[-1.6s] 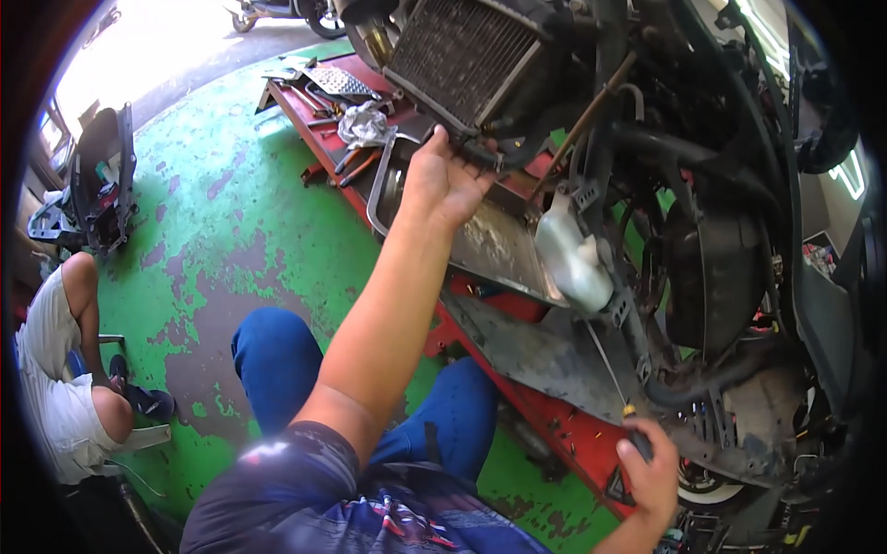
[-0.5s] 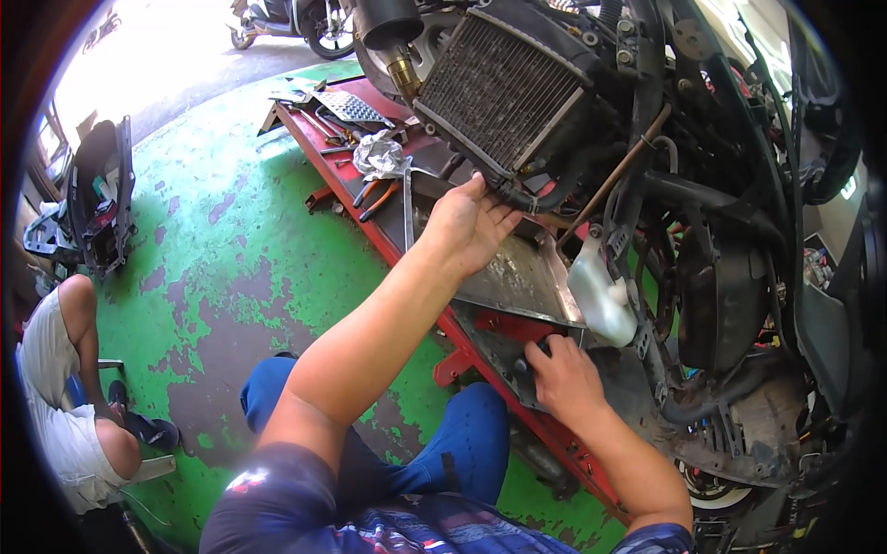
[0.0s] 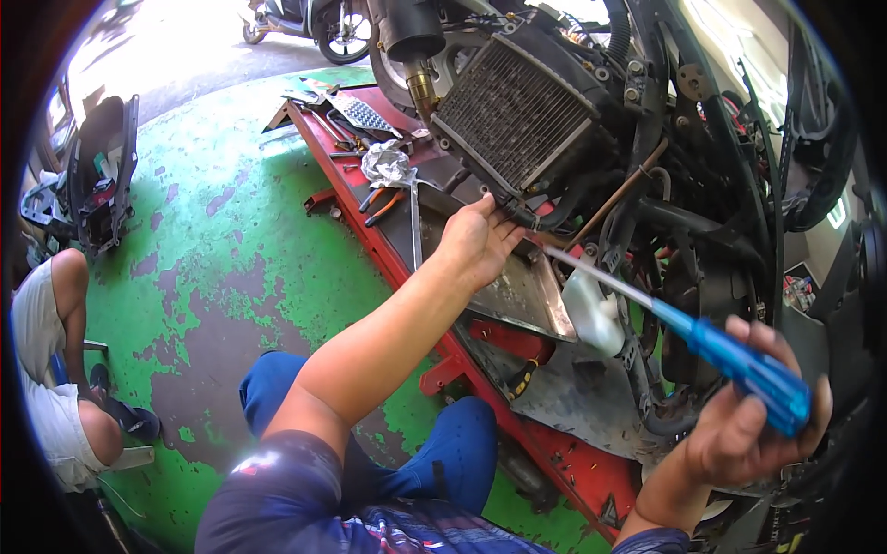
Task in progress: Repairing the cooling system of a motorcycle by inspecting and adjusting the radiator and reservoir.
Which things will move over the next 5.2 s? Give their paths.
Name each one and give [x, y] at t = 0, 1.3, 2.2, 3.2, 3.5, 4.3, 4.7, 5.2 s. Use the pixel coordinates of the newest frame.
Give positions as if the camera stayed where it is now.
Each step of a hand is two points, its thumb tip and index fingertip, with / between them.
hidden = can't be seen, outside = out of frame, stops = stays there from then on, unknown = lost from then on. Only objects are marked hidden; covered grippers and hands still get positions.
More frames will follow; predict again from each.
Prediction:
long blue-handled screwdriver: [697, 334] [595, 175] [658, 288] [573, 419] [609, 462] [630, 423] hidden hidden
short dark coolant hose: hidden hidden outside [594, 32] [591, 32] [588, 32] [594, 22] [598, 27]
left hand: [491, 193]/[514, 191] [505, 203]/[522, 192] [503, 208]/[509, 196] [553, 20]/[535, 15] [550, 21]/[529, 15] [564, 29]/[526, 22] [570, 33]/[544, 25] [567, 27]/[540, 26]
right hand: [753, 412]/[824, 371] [592, 142]/[617, 100] [742, 318]/[802, 325] [562, 422]/[560, 403] [556, 411]/[555, 393] [518, 338]/[541, 288] [549, 101]/[576, 118] [536, 97]/[587, 113]

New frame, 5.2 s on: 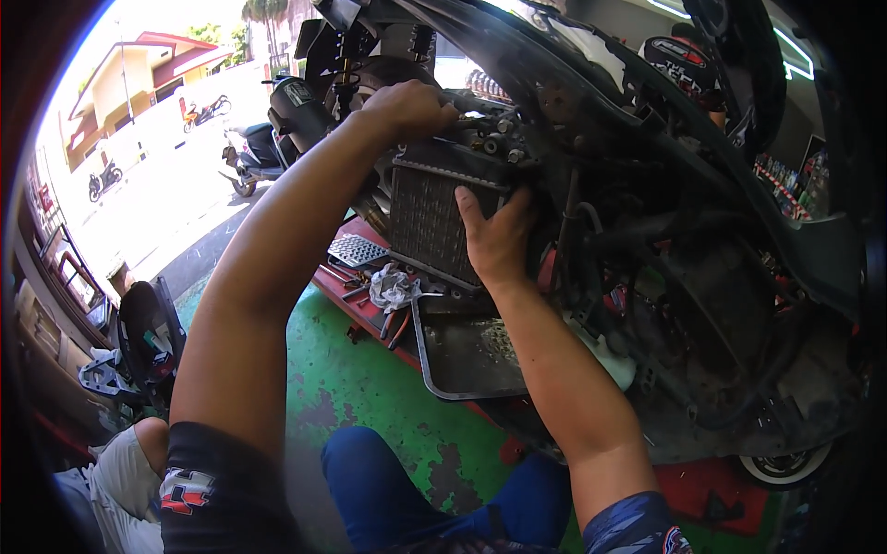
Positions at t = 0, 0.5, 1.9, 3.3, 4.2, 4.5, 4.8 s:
crumpled white rag: [392, 288] [392, 288] [392, 288] [395, 283] [410, 269] [393, 276] [378, 281]
short dark coolant hose: [460, 104] [464, 103] [374, 112] [372, 130] stops
left hand: [451, 110]/[435, 119] [451, 114]/[423, 114] [386, 72]/[385, 96] [394, 299]/[392, 276] [405, 274]/[409, 271] [421, 260]/[432, 260] [416, 249]/[437, 246]
right hand: [457, 195]/[513, 174] [461, 199]/[518, 178] [466, 198]/[518, 176] [460, 194]/[507, 176] [610, 423]/[606, 404] [591, 413]/[581, 390] [591, 408]/[585, 379]

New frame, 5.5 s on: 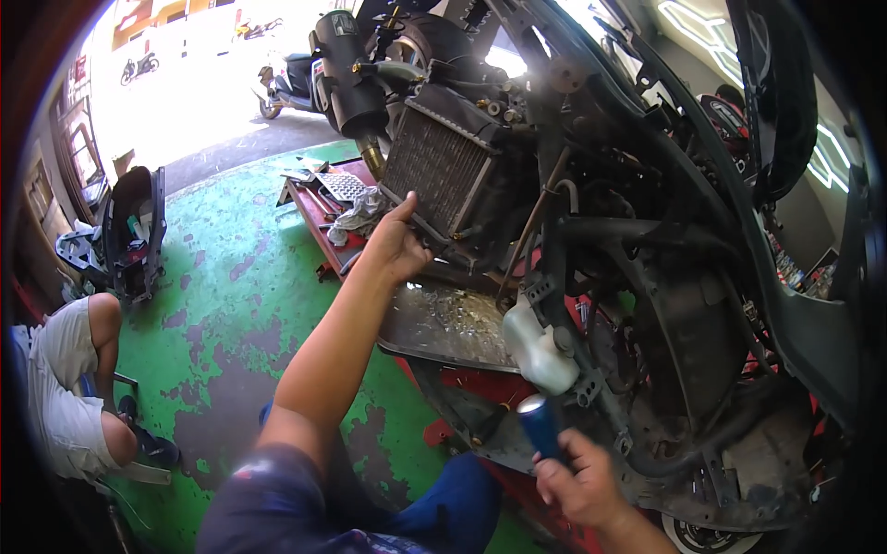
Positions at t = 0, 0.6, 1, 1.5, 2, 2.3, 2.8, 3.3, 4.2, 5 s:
long blue-handled screwdriver: [543, 432] [528, 194] [562, 189] [568, 217] [582, 248] [582, 251] [553, 180] [566, 190] [561, 213] [519, 179]
left hand: [414, 188]/[438, 197] [430, 192]/[456, 196] [431, 196]/[454, 198] [428, 195]/[460, 203] stops
right hand: [541, 468]/[538, 464] [541, 103]/[558, 49] [601, 107]/[613, 104] [623, 176]/[632, 158] [658, 242]/[668, 226] [658, 254]/[665, 238] [604, 110]/[600, 101] [618, 125]/[620, 120] [635, 138]/[597, 147] [520, 71]/[508, 100]

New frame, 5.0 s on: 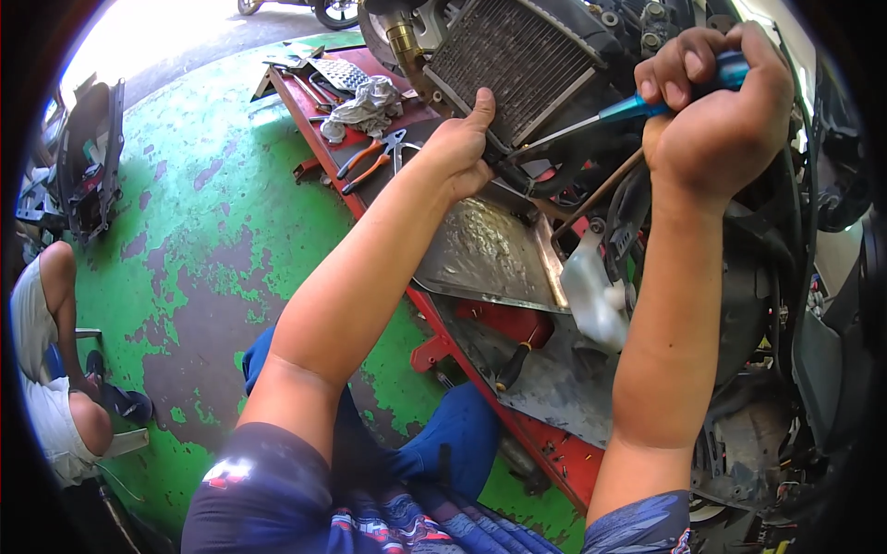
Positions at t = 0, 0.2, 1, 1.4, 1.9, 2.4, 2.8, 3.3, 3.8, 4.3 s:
long blue-handled screwdriver: [626, 108] [606, 76] [645, 179] [639, 110] [626, 84] [621, 87] [678, 342] [575, 370] [591, 352] hidden
motorcycle radiator: [516, 66] [514, 67] [517, 70] [517, 73] [515, 72] [513, 71] [507, 66] [504, 68] [494, 67] [485, 60]
curved black rubber hose: [547, 186] [547, 186] [547, 186] [547, 186] [547, 186] [547, 186] [547, 186] [547, 186] [534, 174] [524, 166]
left hand: [484, 89]/[520, 112] [487, 87]/[516, 112] [487, 90]/[522, 110] [488, 91]/[526, 118] [488, 90]/[523, 118] [486, 92]/[520, 116] [480, 91]/[509, 115] [478, 91]/[502, 107] [469, 95]/[501, 117] [464, 95]/[488, 119]

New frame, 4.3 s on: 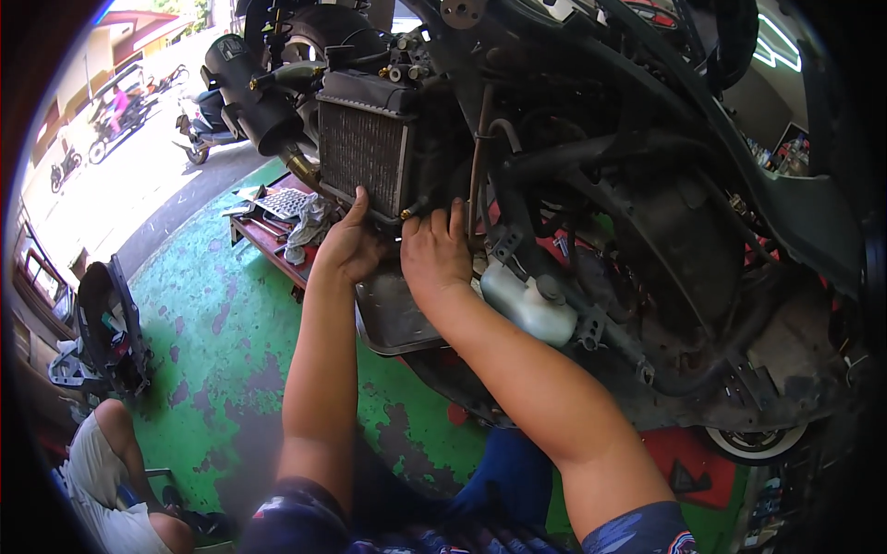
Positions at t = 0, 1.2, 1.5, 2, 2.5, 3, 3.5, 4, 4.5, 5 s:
motorcycle radiator: [364, 150] [371, 147] stops
curved black rubber hose: [432, 219] [437, 207] stops
left hand: [360, 188]/[396, 194] [365, 183]/[373, 190] stops
right hand: [415, 235]/[422, 224] [425, 235]/[430, 241] [429, 231]/[433, 236] [429, 240]/[435, 236] [426, 238]/[439, 231] [431, 240]/[438, 231] [430, 238]/[438, 231] [422, 240]/[433, 231] stops

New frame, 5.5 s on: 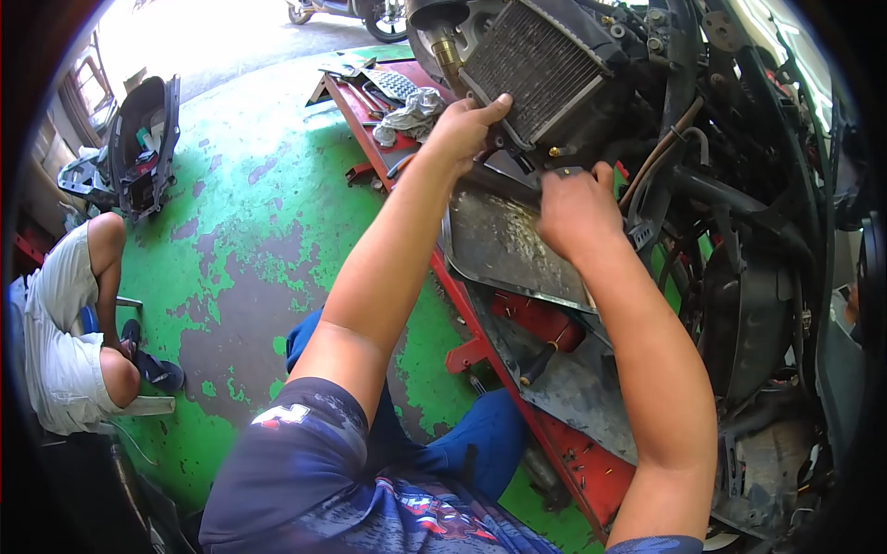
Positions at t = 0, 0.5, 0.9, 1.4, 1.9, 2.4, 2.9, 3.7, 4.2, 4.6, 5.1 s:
curved black rubber hose: [570, 170] [567, 179] [570, 182] [567, 182] [562, 189] [552, 198] [557, 206] stops
left hand: [512, 98]/[508, 106] [513, 96]/[509, 110] [516, 97]/[514, 111] [511, 96]/[504, 117] [501, 98]/[491, 122] [493, 100]/[474, 116] [483, 157]/[459, 146] [454, 190]/[431, 184] [456, 174]/[431, 169] [455, 172]/[431, 163] [458, 172]/[439, 168]
right hand: [551, 201]/[558, 197] [556, 205]/[559, 207] [560, 210]/[565, 216] [563, 211]/[565, 216] [566, 215]/[569, 209] [573, 201]/[564, 189] [577, 209]/[569, 203] stops

